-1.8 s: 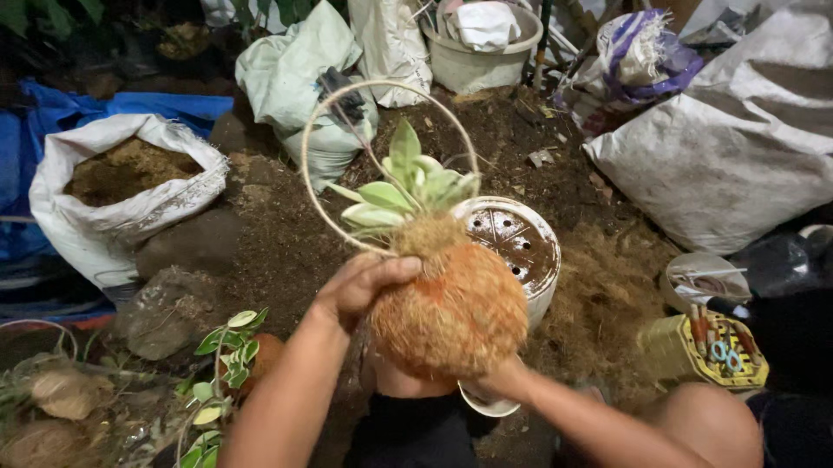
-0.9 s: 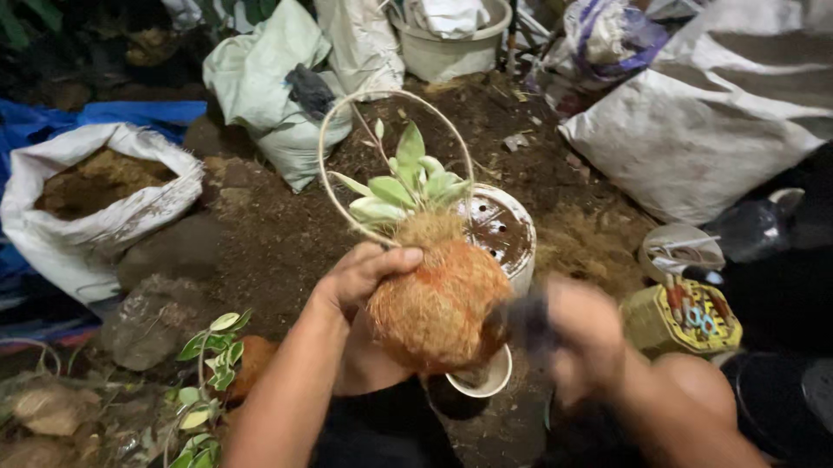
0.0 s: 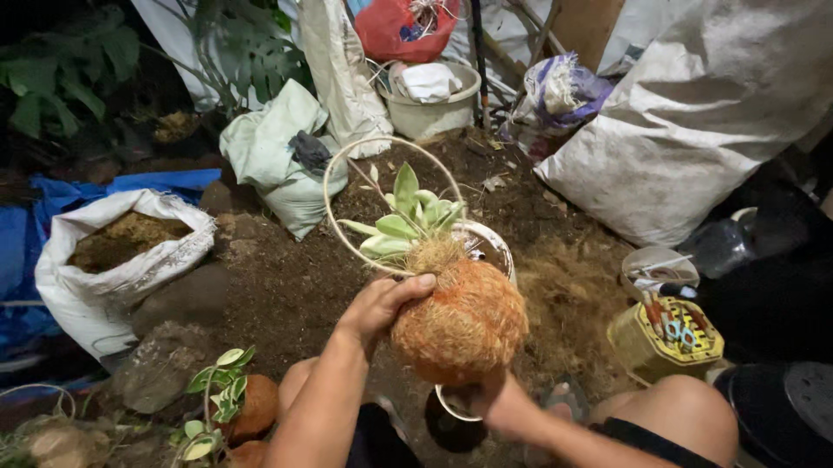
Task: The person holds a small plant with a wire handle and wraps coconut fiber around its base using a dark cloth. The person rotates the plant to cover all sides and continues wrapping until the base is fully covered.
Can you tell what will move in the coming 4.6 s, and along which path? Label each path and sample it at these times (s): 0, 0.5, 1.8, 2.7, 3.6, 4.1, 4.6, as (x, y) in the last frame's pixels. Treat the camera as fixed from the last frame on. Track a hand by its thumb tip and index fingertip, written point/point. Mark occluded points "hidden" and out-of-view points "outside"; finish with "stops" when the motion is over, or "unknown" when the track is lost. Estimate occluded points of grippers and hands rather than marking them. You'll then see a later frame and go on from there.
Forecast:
variegated plant in coconut fiber ball with hoop handle: (453, 299) (451, 307) (447, 320) (440, 306) (439, 306) (436, 297) (470, 335)
dark gray cloth: hidden hidden hidden (458, 410) (484, 347) (446, 415) (466, 260)
left hand: (425, 280)/(437, 276) (424, 289)/(436, 292) (429, 302)/(435, 302) (438, 294)/(435, 274) (443, 298)/(436, 277) (419, 310)/(441, 278) (457, 333)/(461, 334)
right hand: (451, 389)/(454, 357) (459, 298)/(440, 295) (455, 302)/(450, 292) (462, 411)/(454, 399) (480, 346)/(473, 340) (440, 409)/(435, 401) (456, 266)/(448, 266)

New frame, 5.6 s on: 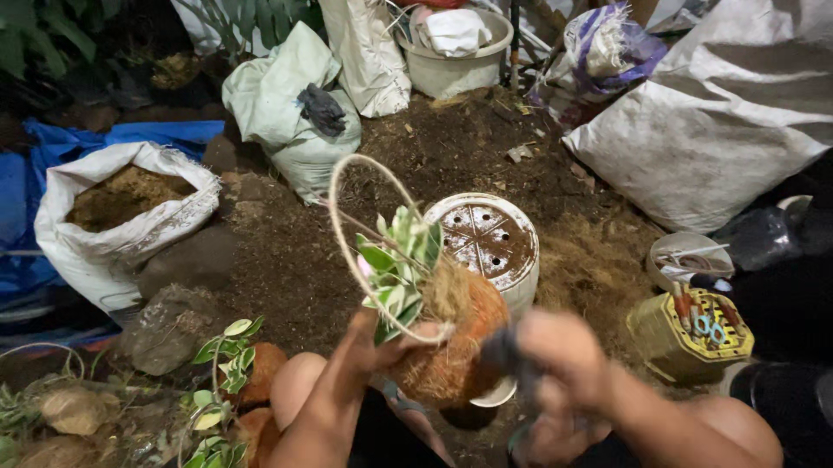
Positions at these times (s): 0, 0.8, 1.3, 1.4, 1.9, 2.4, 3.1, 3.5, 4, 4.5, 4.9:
variegated plant in coconut fiber ball with hoop handle: (452, 321) (457, 324) (442, 312) (435, 312) (437, 338) (450, 337) (469, 340) (455, 358) (466, 365) (453, 324) (461, 325)
dark gray cloth: (508, 354) (512, 305) (464, 416) (482, 428) (490, 344) (496, 276) (524, 309) (516, 317) (516, 353) (515, 395) (512, 370)
left hand: (433, 328)/(427, 288) (444, 324)/(440, 310) (414, 310)/(419, 292) (412, 311)/(415, 285) (402, 331)/(421, 293) (427, 313)/(441, 305) (472, 344)/(473, 317) (448, 352)/(444, 346) (435, 358)/(461, 305) (451, 315)/(449, 297) (446, 304)/(451, 284)
right hand: (518, 361)/(514, 351) (508, 307)/(506, 308) (465, 418)/(462, 408) (495, 445)/(482, 416) (450, 360)/(437, 341) (489, 287)/(480, 290) (522, 308)/(509, 307) (511, 308)/(499, 305) (478, 284)/(469, 272) (523, 402)/(506, 379) (453, 344)/(444, 337)

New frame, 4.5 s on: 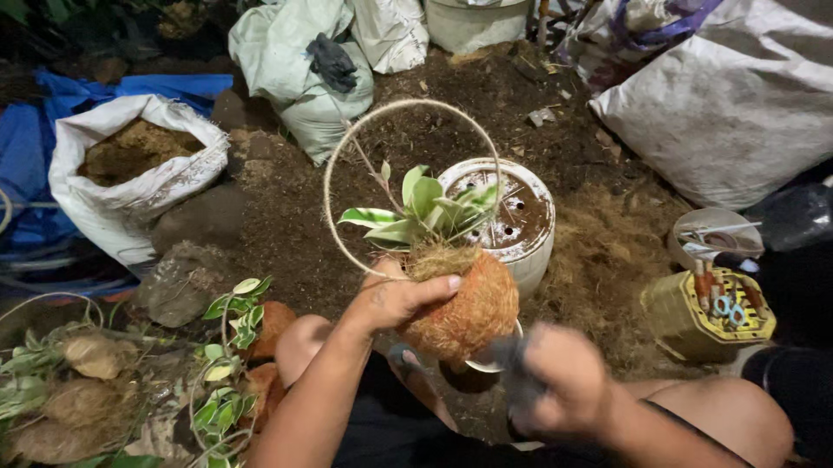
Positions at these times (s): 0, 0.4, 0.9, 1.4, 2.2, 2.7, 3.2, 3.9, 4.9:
variegated plant in coconut fiber ball with hoop handle: (456, 294) (463, 296) (465, 303) (485, 306) (473, 298) (478, 325) (472, 341) (437, 312) (440, 347)
dark gray cloth: (515, 368) (514, 343) (512, 312) hidden hidden (525, 272) (526, 288) hidden (505, 337)
left hand: (452, 286)/(453, 266) (447, 274)/(454, 253) (476, 281)/(469, 269) (464, 276)/(474, 260) (452, 262)/(468, 258) (453, 295)/(473, 276) (443, 316)/(458, 296) (407, 319)/(419, 281) (432, 339)/(436, 309)
right hand: (524, 376)/(508, 352) (456, 314)/(447, 305) (512, 315)/(502, 305) (494, 314)/(492, 313) (488, 332)/(479, 312) (514, 275)/(506, 279) (520, 279)/(508, 287) (468, 390)/(463, 365) (494, 334)/(486, 323)

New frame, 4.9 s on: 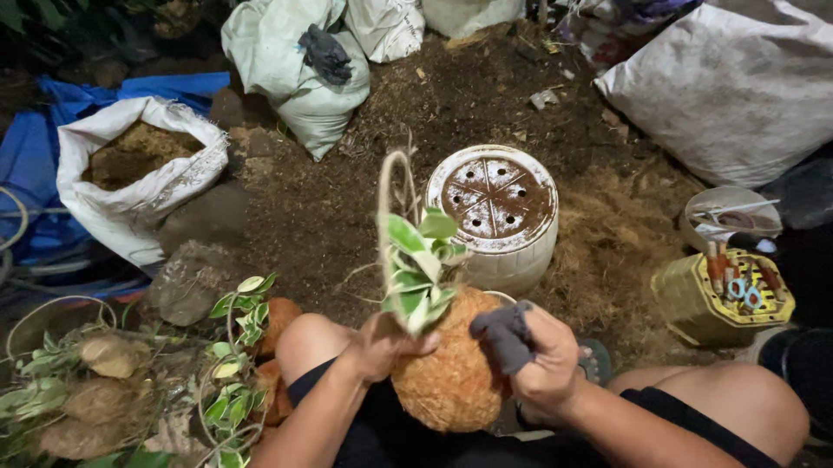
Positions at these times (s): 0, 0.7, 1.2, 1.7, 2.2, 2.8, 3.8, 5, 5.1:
variegated plant in coconut fiber ball with hoop handle: (442, 343) (448, 300) (466, 339) (450, 298) (444, 300) (460, 337) (466, 317) (439, 302) (449, 325)
dark gray cloth: (505, 334) (465, 393) (486, 228) (477, 410) (486, 325) (495, 243) hidden (511, 344) (503, 250)
left hand: (433, 336)/(438, 304) (420, 301)/(429, 255) (438, 339)/(455, 287) (434, 302)/(430, 248) (420, 301)/(438, 234) (421, 287)/(458, 250) (426, 323)/(446, 263) (418, 293)/(429, 248) (416, 311)/(436, 259)
right hand: (493, 331)/(485, 320) (469, 387)/(449, 364) (488, 253)/(479, 251) (492, 417)/(489, 399) (466, 335)/(460, 325) (487, 250)/(473, 249) (498, 267)/(497, 256) (518, 361)/(512, 347) (497, 262)/(493, 269)

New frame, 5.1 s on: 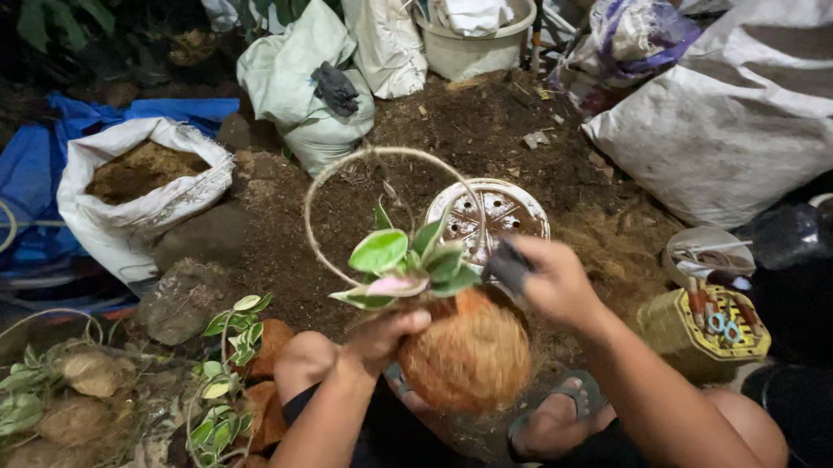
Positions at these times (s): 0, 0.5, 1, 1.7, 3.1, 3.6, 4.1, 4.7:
variegated plant in coconut fiber ball with hoop handle: (456, 331) (431, 307) (441, 311) (426, 306) (453, 339) (444, 318) (448, 293) (475, 308)
dark gray cloth: (505, 265) (485, 417) hidden hidden hidden (516, 315) (476, 387) (498, 318)
left hand: (427, 315)/(444, 270) (392, 301)/(412, 266) (392, 306)/(403, 264) (379, 285)/(404, 252) (402, 319)/(417, 270) (409, 314)/(427, 271) (413, 284)/(424, 245) (436, 289)/(456, 247)
right hand: (500, 276)/(495, 284) (494, 432)/(489, 407) (457, 360)/(449, 347) (452, 360)/(438, 325) (460, 320)/(452, 319) (515, 323)/(510, 320) (479, 388)/(471, 372) (482, 273)/(472, 265)

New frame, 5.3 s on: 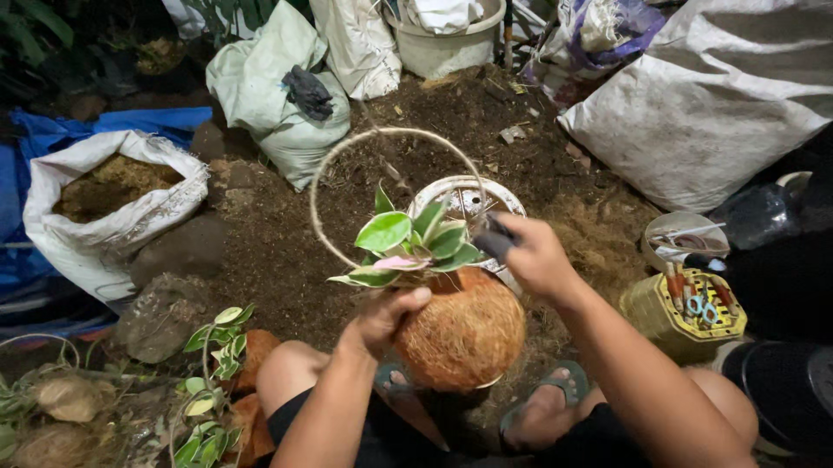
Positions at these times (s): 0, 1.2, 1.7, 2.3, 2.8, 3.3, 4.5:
variegated plant in coconut fiber ball with hoop handle: (452, 312) (440, 287) (464, 311) (454, 306) (443, 282) (464, 313) (466, 332)
dark gray cloth: (495, 241) (446, 386) (469, 321) (499, 238) (460, 385) hidden hidden
left hand: (424, 293)/(437, 254) (421, 276)/(422, 251) (437, 300)/(459, 291) (450, 292)/(445, 262) (438, 274)/(427, 246) (453, 301)/(455, 273) (442, 326)/(450, 295)
right hand: (487, 247)/(478, 248) (455, 385)/(447, 374) (468, 275)/(460, 273) (492, 251)/(481, 244) (468, 396)/(452, 378) (471, 248)/(464, 240) (453, 349)/(438, 332)

